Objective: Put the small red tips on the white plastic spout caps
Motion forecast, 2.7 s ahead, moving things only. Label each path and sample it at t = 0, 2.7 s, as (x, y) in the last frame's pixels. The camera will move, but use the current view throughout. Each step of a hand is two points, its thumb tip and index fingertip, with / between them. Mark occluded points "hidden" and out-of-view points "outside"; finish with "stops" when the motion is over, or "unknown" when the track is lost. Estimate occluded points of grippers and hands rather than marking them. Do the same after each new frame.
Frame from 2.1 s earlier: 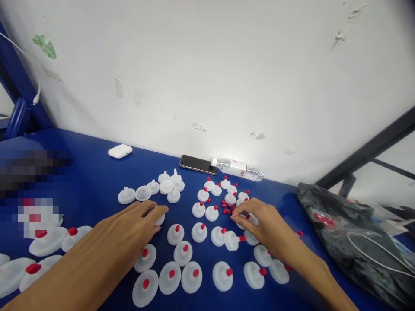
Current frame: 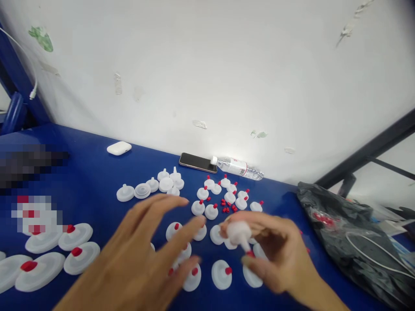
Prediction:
white plastic spout cap: (143, 190) (194, 242)
left hand: (189, 256)/(206, 224) (180, 254)/(206, 236)
right hand: (238, 268)/(230, 225) (224, 237)/(219, 237)

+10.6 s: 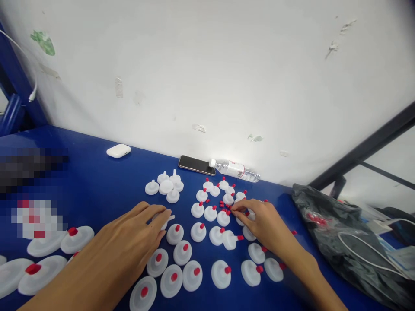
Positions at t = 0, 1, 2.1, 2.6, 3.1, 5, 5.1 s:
white plastic spout cap: (164, 222) (167, 223) hidden (169, 225) (176, 226) (257, 209) (259, 203)
small red tip: hidden hidden hidden (231, 206) (229, 222) hidden hidden
right hand: (236, 212)/(231, 210) (235, 212)/(228, 210) (236, 209)/(232, 209) (237, 208)/(233, 204) (231, 225)/(233, 219) (256, 212)/(252, 210) (261, 203)/(257, 206)

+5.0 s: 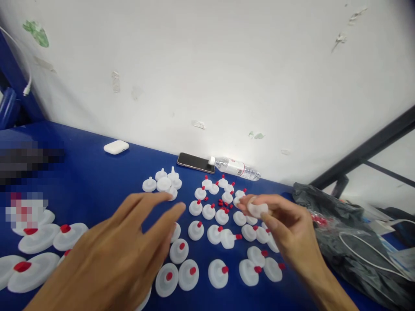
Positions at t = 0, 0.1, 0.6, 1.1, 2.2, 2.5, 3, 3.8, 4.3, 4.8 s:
white plastic spout cap: (257, 208) (259, 202) (277, 195) (266, 215) hidden hidden hidden hidden hidden hidden
white plastic spout cap: (171, 194) (171, 194) (171, 194) (171, 194) (173, 189) (174, 192) (180, 193) (192, 196) (201, 212) (211, 229)
small red tip: hidden hidden hidden hidden hidden hidden hidden (224, 206) (217, 221) (221, 243)
left hand: (156, 233)/(181, 209) (157, 224)/(176, 201) (152, 223)/(168, 199) (146, 231)/(168, 213) (170, 207)/(174, 201) (166, 203)/(174, 196) unknown
right hand: (256, 211)/(251, 209) (261, 202)/(257, 205) (273, 187)/(272, 188) (267, 208)/(264, 210) (235, 201)/(231, 203) (235, 202)/(228, 207) (236, 197)/(226, 195) (225, 210)/(221, 205) (216, 226)/(213, 215) (219, 250)/(210, 198)

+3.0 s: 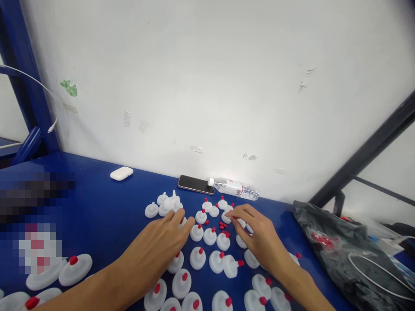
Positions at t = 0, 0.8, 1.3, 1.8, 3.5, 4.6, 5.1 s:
white plastic spout cap: (181, 218) (193, 221) (203, 237) (212, 254) hidden hidden hidden
white plastic spout cap: (168, 204) (168, 204) (168, 204) (168, 204) (174, 204) hidden (197, 235)
small red tip: hidden (224, 230) (218, 245) (222, 268) hidden hidden hidden
small red tip: hidden hidden hidden hidden hidden (229, 226) (219, 254)
right hand: (235, 219)/(225, 218) (225, 234)/(221, 229) (217, 251)/(214, 240) (220, 275)/(210, 222) (235, 229)/(235, 232) (235, 226)/(230, 227) (219, 244)/(216, 237)

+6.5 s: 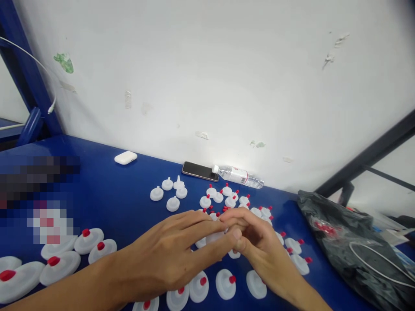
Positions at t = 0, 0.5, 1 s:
right hand: (229, 236)/(220, 221) (217, 259)/(217, 216) (217, 257)/(216, 215)

